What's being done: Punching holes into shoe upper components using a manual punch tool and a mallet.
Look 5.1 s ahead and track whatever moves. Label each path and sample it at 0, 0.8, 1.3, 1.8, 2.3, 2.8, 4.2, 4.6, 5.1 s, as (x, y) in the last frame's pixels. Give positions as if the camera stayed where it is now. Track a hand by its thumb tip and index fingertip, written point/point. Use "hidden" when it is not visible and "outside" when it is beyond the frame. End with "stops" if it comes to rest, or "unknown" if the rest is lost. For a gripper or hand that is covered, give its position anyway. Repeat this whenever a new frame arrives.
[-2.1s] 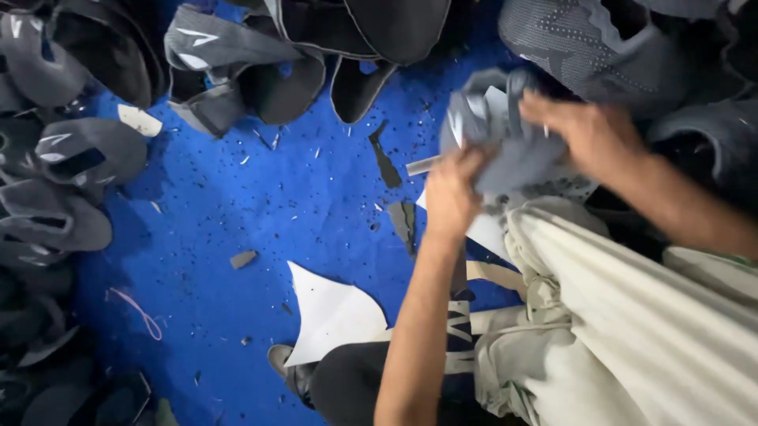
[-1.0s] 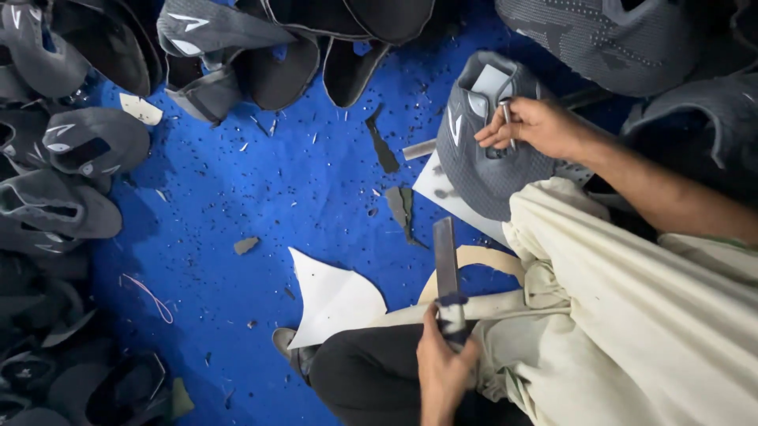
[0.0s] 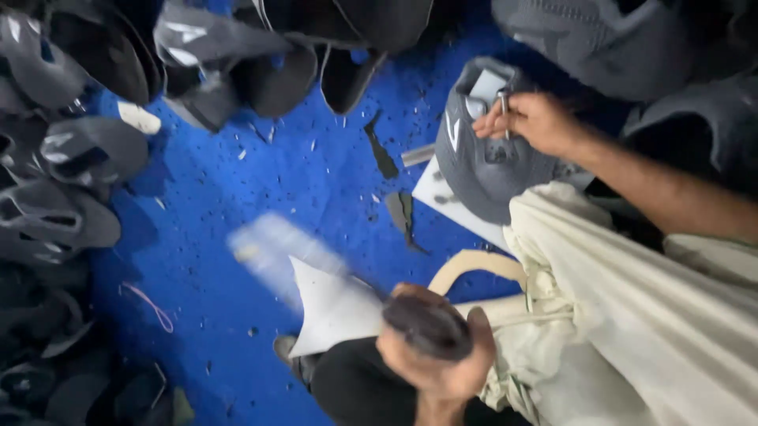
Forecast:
metal hole punch: (505, 115) (502, 133) (497, 113) (498, 72) (506, 71) (467, 135) (478, 104) (482, 85) (490, 70)
flat steel bar mallet with wrapped handle: (355, 296) (485, 221) (438, 359) (291, 379) (432, 224) outside (369, 395) (434, 210) (446, 208)
left hand: (481, 304)/(425, 293) (472, 246)/(454, 248) (490, 260)/(467, 262) (474, 293)/(426, 285) (480, 266)/(453, 258) (466, 335)/(424, 333) (470, 289)/(428, 287) (479, 261)/(437, 249) (481, 256)/(450, 245)
right hand: (498, 115)/(492, 122) (503, 121)/(489, 123) (491, 116)/(484, 115) (494, 76)/(490, 81) (499, 72)/(491, 78) (467, 141)/(463, 147) (471, 107)/(466, 113) (473, 96)/(467, 100) (474, 85)/(468, 89)

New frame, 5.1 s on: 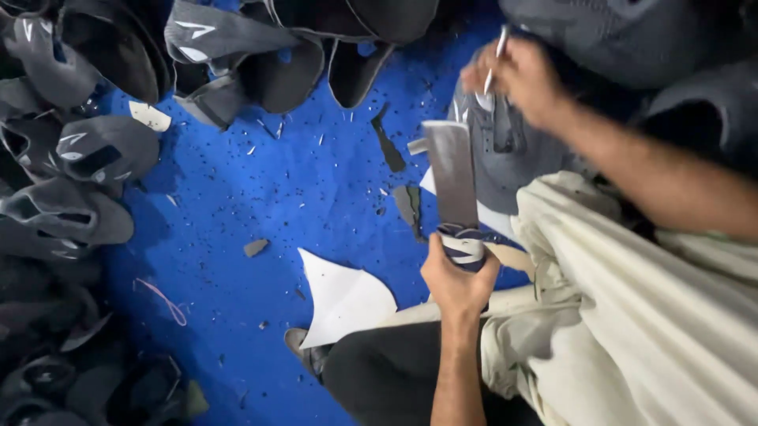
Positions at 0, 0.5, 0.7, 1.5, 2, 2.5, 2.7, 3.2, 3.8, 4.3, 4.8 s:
metal hole punch: (495, 59) (530, 46) (546, 40) (629, 40) (533, 163) (566, 113) hidden hidden hidden (511, 115) (574, 110)
flat steel bar mallet with wrapped handle: (454, 195) (465, 146) (450, 256) (454, 292) (454, 292) (454, 292) (454, 292) (454, 292) (454, 292) (463, 281) (477, 288)
gray shoe upper with white logos: (507, 135) (507, 135) (507, 135) (286, 143) hidden hidden hidden hidden hidden hidden hidden
dotted gray shoe upper with light blue lining: (604, 33) (604, 33) (604, 33) outside (540, 208) (491, 160) (493, 82) (501, 133) (505, 132) (505, 125) (505, 125)
left hand: (488, 242)/(458, 233) (480, 221)/(448, 198) (476, 298)/(442, 278) (355, 196)/(325, 177) (558, 239)/(528, 178) (448, 199)/(442, 150) (440, 123)/(449, 69) (481, 193)/(491, 150) (521, 248)/(513, 193) (488, 326)/(442, 282) unknown
right hand: (480, 75)/(473, 79) (481, 70)/(469, 70) (534, 51)/(522, 51) (600, 46)/(606, 17) (533, 168)/(528, 160) (541, 146)/(526, 99) (525, 82)/(518, 33) (568, 125)/(528, 100) (561, 156)/(535, 141) (504, 121)/(501, 121) unknown

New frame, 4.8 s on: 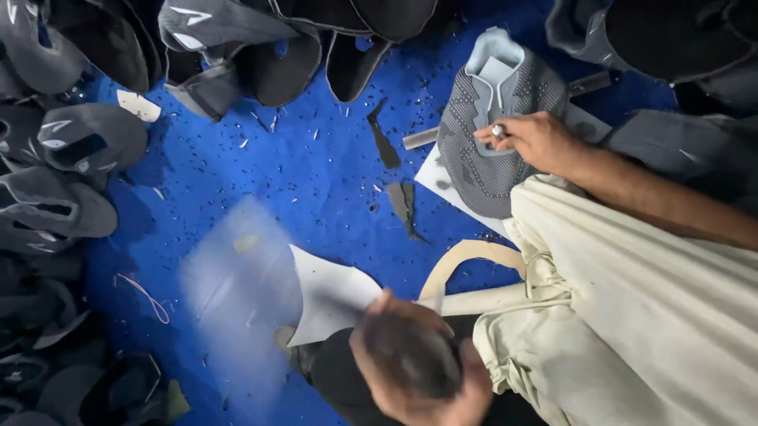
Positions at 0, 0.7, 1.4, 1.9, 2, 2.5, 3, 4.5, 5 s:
metal hole punch: (567, 112) (673, 107) (556, 83) (508, 104) (508, 105) (505, 133) (512, 89) (509, 51) (493, 81)
flat steel bar mallet with wrapped handle: (468, 283) (485, 294) (484, 299) (473, 291) (464, 291) (483, 203) (371, 228) (441, 197) (481, 133)
gray shoe upper with white logos and black inside: (681, 148) (681, 148) (366, 206) (355, 214) stops

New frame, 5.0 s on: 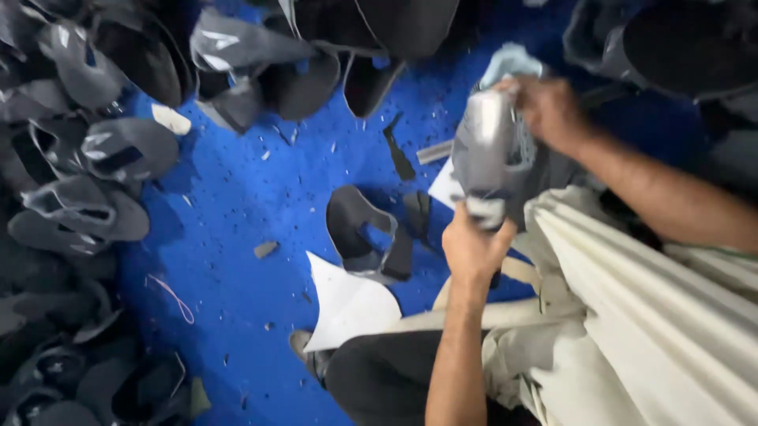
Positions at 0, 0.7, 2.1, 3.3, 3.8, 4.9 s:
metal hole punch: (500, 110) (479, 148) hidden (493, 95) (576, 60) (512, 164)
flat steel bar mallet with wrapped handle: (486, 166) (409, 410) (470, 195) (406, 385) (466, 309) (461, 293)
gray shoe upper with white logos and black inside: (368, 234) (368, 234) (368, 234) (368, 234) (368, 234) (369, 202)
left hand: (508, 223)/(474, 214) (482, 319)/(432, 304) (491, 246)/(467, 242) (487, 310)/(430, 294) (471, 320)/(440, 306) (440, 259)/(431, 233)
right hand: (513, 93)/(506, 84) (480, 156)/(476, 160) (490, 137)/(476, 134) (488, 97)/(483, 96) (561, 63)/(551, 62) (511, 160)/(492, 164)

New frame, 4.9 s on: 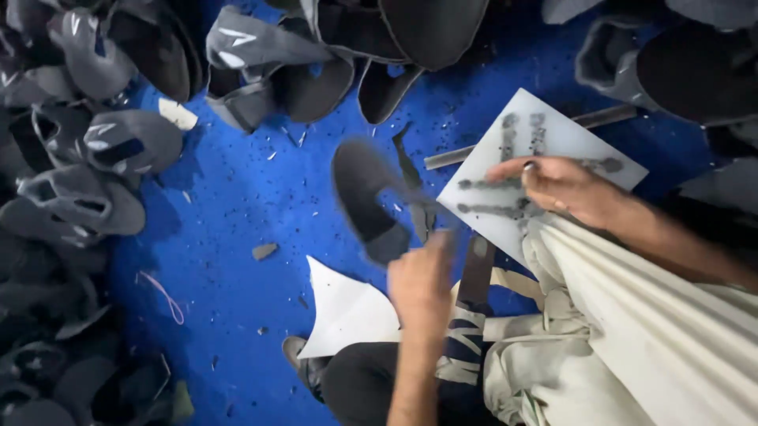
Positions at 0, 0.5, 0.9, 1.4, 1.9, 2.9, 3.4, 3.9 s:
metal hole punch: (528, 173) (556, 110) hidden hidden hidden (558, 125) (532, 138) (544, 135)
flat steel bar mallet with wrapped handle: (468, 305) (468, 305) (468, 305) (468, 305) (468, 305) (468, 305) (472, 288) (507, 210)
gray shoe upper with white logos and black inside: (381, 201) (507, 139) (522, 151) (523, 148) (526, 151) (531, 148) stops
left hand: (450, 264)/(443, 237) (475, 145)/(470, 114) (478, 193)/(500, 158) (492, 196)/(508, 169) (518, 229)/(527, 196) (492, 306)/(451, 263) (502, 355)/(455, 315) (525, 267)/(497, 257)
right hand: (528, 168)/(508, 171) (549, 141)/(515, 95) (582, 149)/(539, 123) (579, 154)/(542, 128) (561, 203)/(538, 171) (547, 133)/(541, 130) (530, 147)/(524, 147) (535, 153)/(519, 149)

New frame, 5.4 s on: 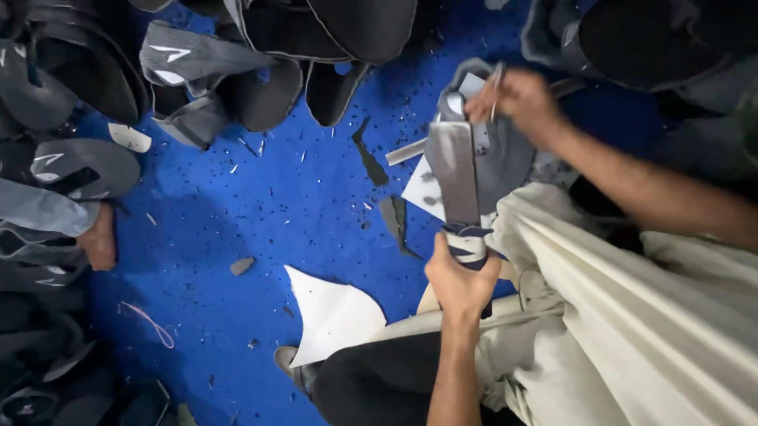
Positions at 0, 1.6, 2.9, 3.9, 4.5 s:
metal hole punch: (495, 92) (452, 121) (463, 97) (460, 69) (542, 31)
flat steel bar mallet with wrapped handle: (458, 199) hidden (337, 341) (364, 229) (436, 288)
right hand: (486, 99)/(478, 99) (451, 113)/(446, 117) (455, 96)/(451, 100) (449, 59)/(448, 66) (529, 45)/(520, 42)

